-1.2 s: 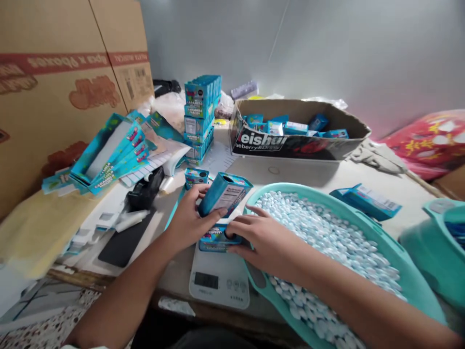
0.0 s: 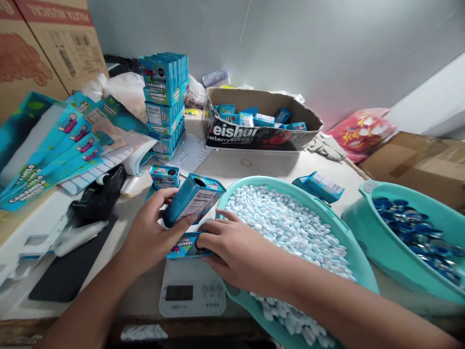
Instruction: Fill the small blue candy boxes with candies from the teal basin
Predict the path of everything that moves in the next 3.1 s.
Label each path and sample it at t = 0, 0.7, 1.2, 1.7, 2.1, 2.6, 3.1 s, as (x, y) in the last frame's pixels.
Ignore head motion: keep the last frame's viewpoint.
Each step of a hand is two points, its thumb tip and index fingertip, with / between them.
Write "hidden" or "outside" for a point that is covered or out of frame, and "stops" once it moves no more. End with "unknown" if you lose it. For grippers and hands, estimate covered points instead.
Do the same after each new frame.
right hand: (217, 251)/(216, 251) (217, 249)/(210, 247) (222, 248)/(214, 249) (217, 252)/(218, 257) (218, 249)/(215, 249) (222, 249)/(218, 250) (213, 260)/(212, 248)

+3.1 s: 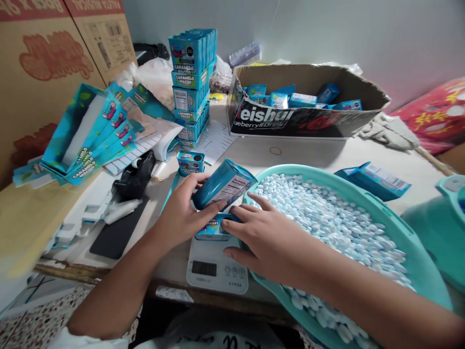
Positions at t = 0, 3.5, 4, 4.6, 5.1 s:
small blue candy box: (225, 187) (183, 157) (216, 166) (175, 171) (194, 172)
small blue candy box: (217, 228) (218, 228) (216, 225) (210, 220) (340, 166)
left hand: (235, 196)/(228, 178) (201, 174)/(181, 161) (229, 174)/(203, 158) (206, 171)/(192, 167) (208, 176)/(198, 170)
right hand: (238, 244)/(237, 233) (288, 211)/(281, 216) unknown

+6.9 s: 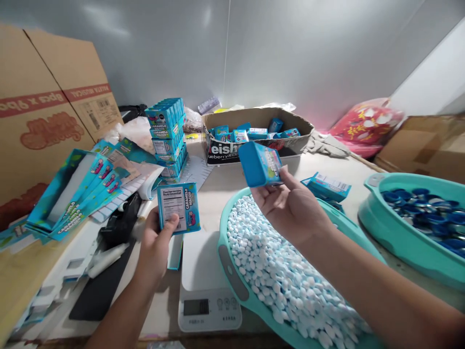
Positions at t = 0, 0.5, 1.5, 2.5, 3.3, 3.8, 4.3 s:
small blue candy box: (179, 208) (180, 208) (156, 197) (146, 198) (153, 194) (152, 196) (161, 201)
small blue candy box: (261, 164) (280, 148) (197, 246) (194, 249) stops
left hand: (188, 209)/(184, 204) (189, 208)/(184, 203) (175, 200)/(164, 199) (159, 194)/(153, 198) (166, 194)/(158, 197) (166, 196)/(158, 200) (173, 200)/(165, 202)
right hand: (292, 166)/(281, 159) (302, 149)/(297, 144) (215, 253)/(220, 232) (186, 211)/(195, 213) (207, 227)/(212, 224) (257, 210)/(244, 212) (228, 174)/(228, 170)

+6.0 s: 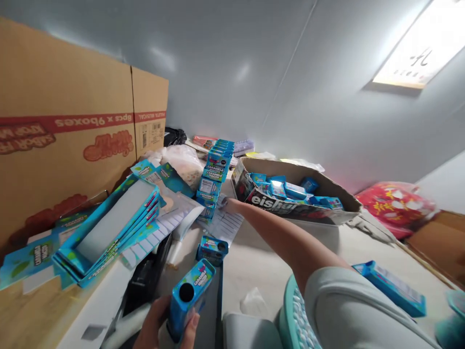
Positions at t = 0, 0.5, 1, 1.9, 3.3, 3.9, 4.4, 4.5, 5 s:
small blue candy box: hidden hidden (146, 292) (166, 273) (179, 277) (181, 276) (184, 277) stops
right hand: (231, 206)/(234, 203) (226, 205)/(229, 204) (274, 232)/(272, 236) outside outside outside outside stops

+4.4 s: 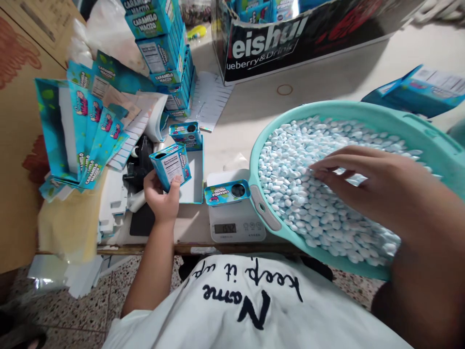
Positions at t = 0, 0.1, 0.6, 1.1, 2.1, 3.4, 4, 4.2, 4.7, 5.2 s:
small blue candy box: (227, 193) (227, 193) (227, 193) (227, 193) (227, 193) (220, 186) (229, 197) stops
right hand: (330, 169)/(321, 172) (332, 170)/(321, 174) (330, 170)/(321, 174) (338, 163)/(325, 163) (245, 205)/(219, 177) (246, 178)/(239, 167) (314, 182)/(302, 173) (307, 186)/(298, 183) (322, 169)/(318, 181) (251, 185)/(242, 197)

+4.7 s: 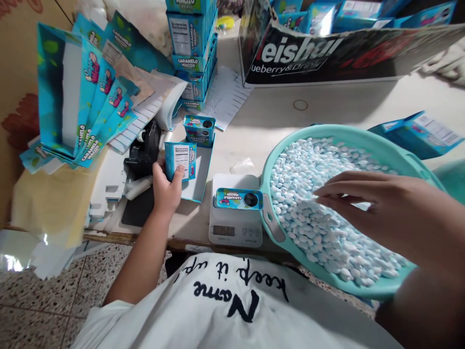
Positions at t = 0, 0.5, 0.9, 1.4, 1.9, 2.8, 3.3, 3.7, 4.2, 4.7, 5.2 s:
right hand: (335, 187)/(326, 197) (278, 194)/(264, 204) (280, 192)/(272, 199) (284, 190)/(273, 197) (278, 193)/(265, 199) (278, 196)/(263, 202) (279, 198)/(262, 203) (277, 195)/(262, 201) (284, 189)/(268, 193) (294, 187)/(291, 189) (256, 204)/(246, 179)

